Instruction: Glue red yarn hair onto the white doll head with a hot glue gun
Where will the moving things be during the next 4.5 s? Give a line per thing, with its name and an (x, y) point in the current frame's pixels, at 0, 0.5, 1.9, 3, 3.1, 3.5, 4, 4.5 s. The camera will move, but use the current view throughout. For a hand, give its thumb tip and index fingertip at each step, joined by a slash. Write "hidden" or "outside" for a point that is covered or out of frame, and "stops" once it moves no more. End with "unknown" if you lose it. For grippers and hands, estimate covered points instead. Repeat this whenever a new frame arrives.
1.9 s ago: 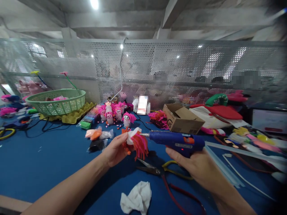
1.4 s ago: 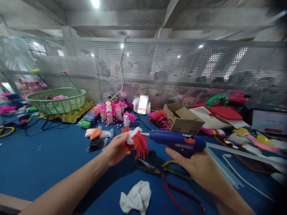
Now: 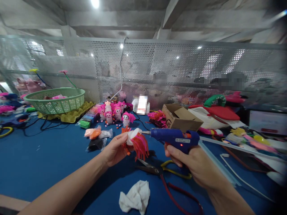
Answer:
white doll head with red yarn hair: (136, 141) (136, 141) (136, 141) (136, 140) (136, 140) (136, 138) (139, 142) (147, 161)
blue hot glue gun: (177, 139) (178, 140) (181, 142) (174, 137) (173, 137) (176, 132) (163, 133) hidden
left hand: (128, 135)/(136, 134) (128, 136)/(136, 133) (129, 136)/(135, 130) (129, 139)/(135, 130) (129, 139)/(135, 129) (128, 137)/(133, 128) (132, 141)/(135, 132) (137, 159)/(146, 144)
right hand: (167, 146)/(167, 155) (166, 146)/(182, 165) (169, 153)/(165, 153) (167, 143)/(168, 151) (165, 144)/(170, 154) (168, 133)/(168, 140) (159, 134)/(165, 144) (146, 132)/(145, 139)

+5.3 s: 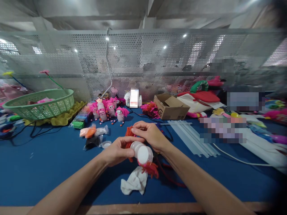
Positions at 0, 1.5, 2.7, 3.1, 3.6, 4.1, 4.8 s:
white doll head with red yarn hair: (143, 156) (136, 135) stops
left hand: (134, 154)/(143, 141) (130, 133)/(136, 130) (129, 132)/(135, 130) stops
right hand: (132, 130)/(133, 132) (145, 133)/(141, 133) (147, 135)/(141, 134) (145, 136)/(139, 134) (145, 136)/(139, 134) (144, 137)/(137, 133) (150, 135)/(143, 128)

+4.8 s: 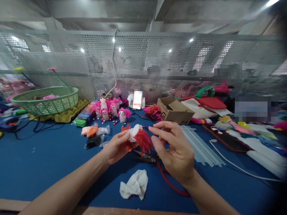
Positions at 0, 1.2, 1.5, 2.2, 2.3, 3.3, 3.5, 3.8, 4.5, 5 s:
white doll head with red yarn hair: (138, 136) (140, 144) (144, 157) (141, 151) (140, 148) (141, 141) stops
red yarn strand: hidden hidden hidden (144, 130) (152, 127) (146, 140) (146, 140) hidden hidden hidden
left hand: (131, 134)/(137, 130) (132, 142)/(140, 134) (133, 154)/(144, 143) (132, 145)/(143, 139) (131, 143)/(142, 138) (133, 137)/(140, 135) stops
right hand: (154, 138)/(147, 131) (153, 127)/(155, 132) (142, 131)/(140, 132) (154, 121)/(154, 125) (159, 119)/(159, 123) (150, 137)/(147, 138) (150, 137)/(146, 137) (153, 136)/(148, 137) (151, 138)/(146, 138) (153, 139)/(146, 137)

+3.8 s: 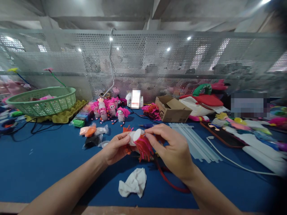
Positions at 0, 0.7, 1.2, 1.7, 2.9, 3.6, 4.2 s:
white doll head with red yarn hair: (138, 141) (138, 141) (138, 141) (137, 140) (142, 153) (142, 157) (138, 141)
left hand: (132, 137)/(138, 134) (131, 137)/(139, 134) (131, 137)/(138, 133) (131, 136)/(137, 132) (132, 150)/(142, 141) (133, 153)/(143, 145) (129, 138)/(137, 133)
right hand: (150, 135)/(145, 135) (148, 136)/(143, 136) (150, 137)/(143, 136) (151, 138)/(145, 136) (140, 129)/(141, 129) (147, 122)/(146, 123) (141, 129)/(140, 130)

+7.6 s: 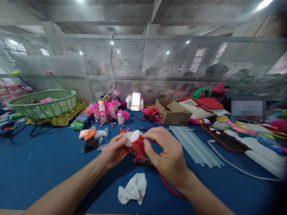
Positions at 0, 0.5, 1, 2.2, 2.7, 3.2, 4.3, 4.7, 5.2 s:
right hand: (148, 139)/(142, 139) (149, 139)/(143, 138) (148, 138)/(142, 138) (147, 138)/(141, 136) (147, 139)/(141, 131) (146, 139)/(141, 130) (146, 141)/(139, 134) stops

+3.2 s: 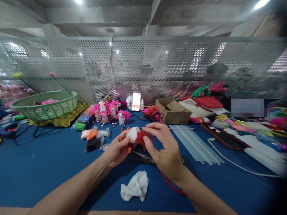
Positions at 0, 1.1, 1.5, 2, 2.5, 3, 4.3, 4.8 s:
right hand: (147, 137)/(142, 129) (146, 139)/(140, 133) (146, 140)/(139, 134) (146, 140)/(139, 134) (146, 138)/(140, 131) (147, 138)/(141, 132) (148, 138)/(143, 134) (147, 138)/(142, 135)

